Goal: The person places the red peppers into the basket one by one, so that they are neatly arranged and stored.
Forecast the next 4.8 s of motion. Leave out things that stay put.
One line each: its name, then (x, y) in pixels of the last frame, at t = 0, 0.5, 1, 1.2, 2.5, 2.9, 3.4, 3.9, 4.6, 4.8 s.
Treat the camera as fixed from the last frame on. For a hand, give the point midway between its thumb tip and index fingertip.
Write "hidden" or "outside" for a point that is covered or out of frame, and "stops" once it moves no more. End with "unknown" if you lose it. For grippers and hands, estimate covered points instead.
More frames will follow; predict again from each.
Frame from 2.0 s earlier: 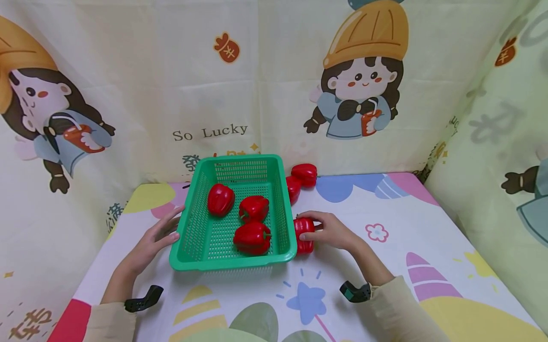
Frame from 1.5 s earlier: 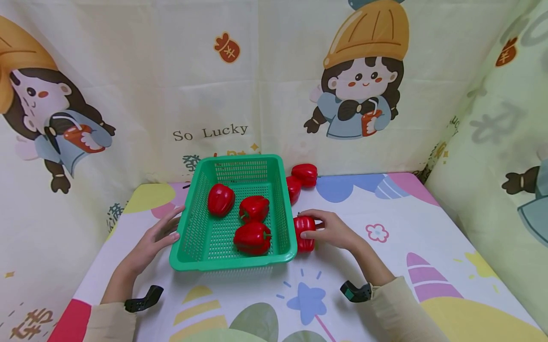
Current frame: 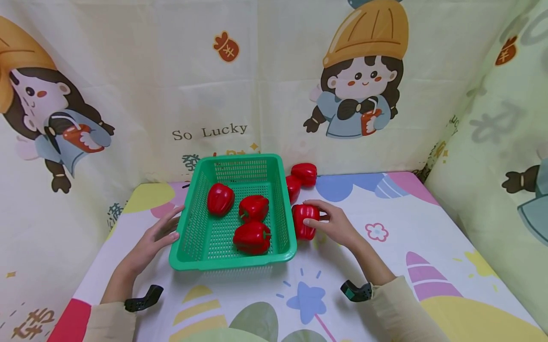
red bell pepper: (305, 221) (306, 220) (307, 218) (308, 216) (308, 211) (307, 210) (304, 209) (300, 209) (290, 211) (286, 212)
right hand: (305, 214) (305, 213) (308, 211) (309, 209) (311, 203) (310, 202) (308, 200) (303, 201) (292, 202) (288, 203)

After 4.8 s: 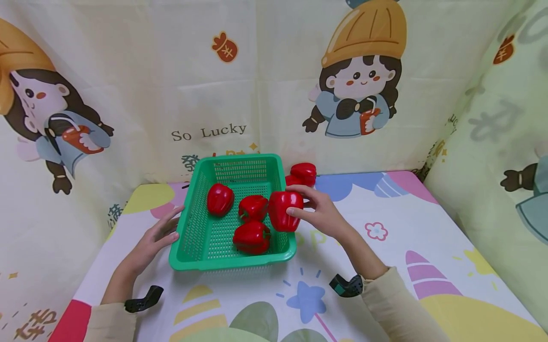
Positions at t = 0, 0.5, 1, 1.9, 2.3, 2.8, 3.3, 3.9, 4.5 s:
red bell pepper: (285, 211) (278, 216) (260, 233) stops
right hand: (287, 202) (280, 206) (277, 207) (290, 198) (293, 195) (297, 191) (301, 187) (303, 181) (306, 177)

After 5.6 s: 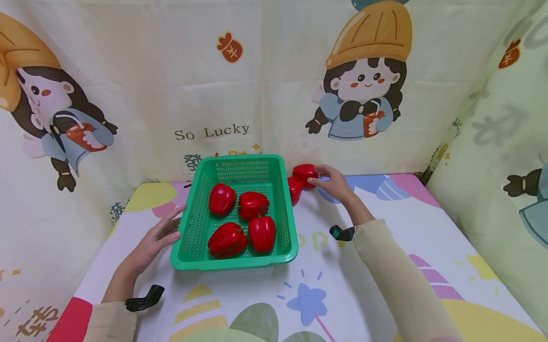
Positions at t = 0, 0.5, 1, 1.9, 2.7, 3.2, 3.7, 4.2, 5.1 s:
red bell pepper: (305, 175) (305, 175) (305, 175) (304, 175) (306, 176) (306, 176) (308, 176) (312, 177) (316, 175)
right hand: (312, 174) (313, 172) (311, 172) (310, 173) (313, 174) (312, 175) (314, 174) (318, 174) (323, 170)

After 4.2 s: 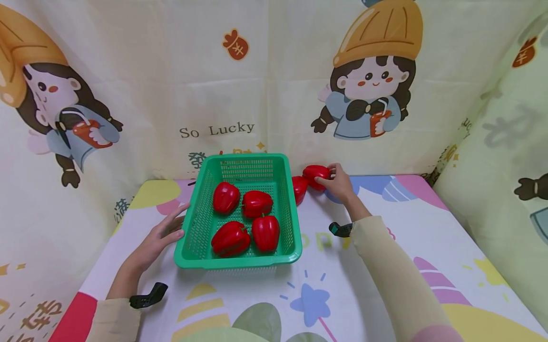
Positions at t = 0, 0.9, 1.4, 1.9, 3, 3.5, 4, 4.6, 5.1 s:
red bell pepper: (317, 177) (321, 175) (320, 172) (318, 172) (309, 170) (305, 169) (299, 169) (289, 172) (281, 179)
right hand: (323, 173) (328, 170) (327, 167) (324, 168) (317, 165) (313, 164) (308, 164) (298, 168) (288, 176)

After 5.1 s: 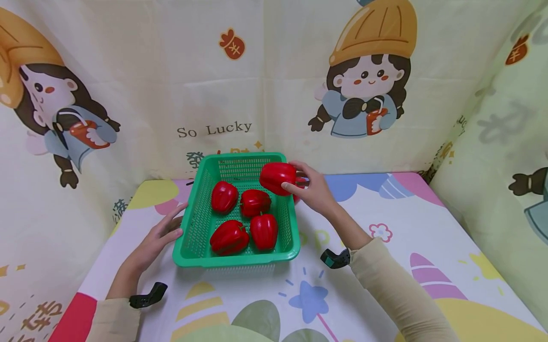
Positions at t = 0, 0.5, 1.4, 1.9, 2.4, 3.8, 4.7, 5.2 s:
red bell pepper: (278, 178) (273, 183) (269, 185) (269, 186) (265, 205) stops
right hand: (285, 174) (279, 181) (278, 182) (277, 182) (278, 181) (294, 178) (298, 179) (300, 180)

